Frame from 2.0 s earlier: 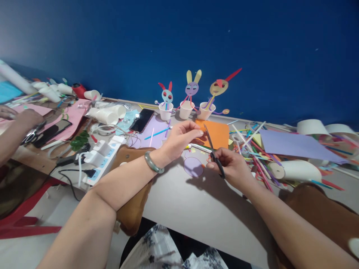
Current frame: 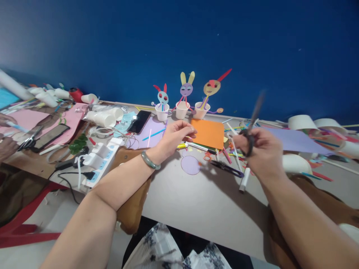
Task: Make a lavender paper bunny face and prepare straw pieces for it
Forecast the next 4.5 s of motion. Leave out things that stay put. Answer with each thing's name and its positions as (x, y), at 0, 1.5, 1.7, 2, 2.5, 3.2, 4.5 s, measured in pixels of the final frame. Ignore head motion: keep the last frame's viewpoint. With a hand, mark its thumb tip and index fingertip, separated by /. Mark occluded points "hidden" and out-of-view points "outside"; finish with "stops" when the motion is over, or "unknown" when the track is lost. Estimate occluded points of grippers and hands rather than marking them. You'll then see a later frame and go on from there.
black-handled scissors: (250, 131) (225, 184) (222, 188) (218, 191) stops
small orange paper circle: (195, 131) hidden hidden hidden hidden (210, 147) (198, 166)
left hand: (196, 128)/(192, 130) (202, 150)/(199, 150) (203, 152)/(199, 152) (203, 152)/(199, 153) (202, 152)/(199, 153) (209, 149)/(207, 146) (188, 176)/(192, 173)
right hand: (228, 135)/(242, 139) (245, 188)/(228, 181) (247, 191)/(232, 183) (232, 148)/(230, 152) (230, 145)/(233, 148) (211, 144)/(220, 153) (210, 170)/(207, 172)

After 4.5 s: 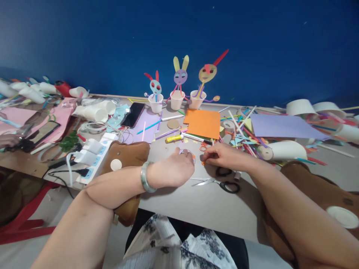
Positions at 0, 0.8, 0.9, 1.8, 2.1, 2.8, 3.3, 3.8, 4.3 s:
yellow glue stick: (174, 139) (174, 139) (174, 139) (173, 139) (174, 132) (224, 141) (218, 149) (223, 149) (214, 150)
left hand: (184, 168)/(188, 165) (195, 181)/(198, 162) (196, 181)/(199, 162) (195, 186)/(192, 164) (192, 185)/(185, 173) (193, 167)/(197, 155) (212, 161)/(211, 146) (216, 158)/(210, 140) (221, 153)/(210, 142)
right hand: (206, 161)/(203, 163) (202, 149)/(203, 150) (204, 146)/(205, 148) (179, 138)/(179, 137) (177, 137)/(179, 135) (219, 139)/(223, 148) (211, 152)/(213, 153) (217, 151)/(219, 147) (209, 158)/(212, 150)

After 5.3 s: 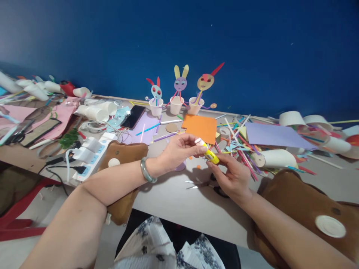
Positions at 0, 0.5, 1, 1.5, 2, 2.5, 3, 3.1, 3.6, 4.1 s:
yellow glue stick: (208, 152) (207, 150) (208, 149) (209, 149) (207, 149) (211, 144) (216, 142) (218, 140) (216, 143) (216, 149)
left hand: (212, 148)/(200, 146) (212, 149)/(202, 145) (211, 151)/(205, 142) (205, 143)/(203, 145) (199, 144)/(197, 145) (200, 135)/(194, 143) (210, 150)/(207, 151) (211, 154)/(210, 155) (177, 238)/(179, 254) (208, 238)/(246, 253)
right hand: (208, 162)/(208, 159) (209, 160)/(209, 158) (213, 157)/(205, 157) (211, 155)/(206, 158) (211, 154)/(206, 159) (217, 150)/(211, 158) (222, 149)/(216, 156) (224, 147)/(218, 154) (219, 147)/(216, 145) (215, 149)/(215, 147)

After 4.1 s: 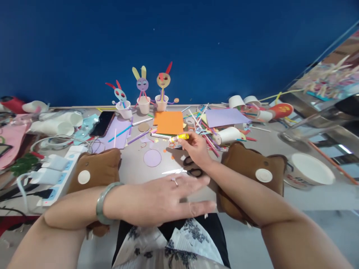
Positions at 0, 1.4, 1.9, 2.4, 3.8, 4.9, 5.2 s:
yellow glue stick: (179, 137) (185, 148) (180, 154) hidden (174, 149) (174, 149) (171, 152)
left hand: (177, 214)/(205, 214) (170, 175)/(169, 169) (170, 177)/(167, 170) (172, 181)/(168, 170) (163, 170)/(169, 158) (160, 171)/(168, 161) (160, 171)/(168, 161)
right hand: (177, 138)/(179, 136) (181, 135)/(182, 147) (172, 144)/(177, 152) unknown

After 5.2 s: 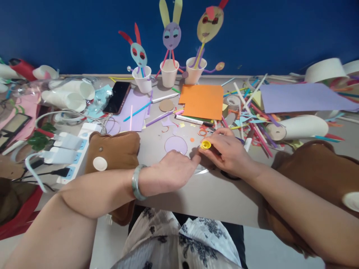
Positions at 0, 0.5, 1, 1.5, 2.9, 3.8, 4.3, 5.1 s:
yellow glue stick: (205, 145) (205, 146) (209, 143) (207, 147) (228, 131) (211, 136) (203, 140) (203, 139)
left hand: (185, 166)/(196, 154) (186, 165)/(196, 152) (185, 166)/(196, 153) (186, 165)/(196, 152) (190, 161)/(195, 158) (188, 155)/(192, 149) (185, 155)/(187, 152) (182, 159)/(188, 150)
right hand: (201, 150)/(200, 147) (201, 150)/(201, 148) (203, 147)/(203, 145) (203, 149)/(203, 147) (226, 131)/(226, 130) (209, 137)/(207, 135) (199, 144)/(198, 141) (200, 142)/(199, 140)

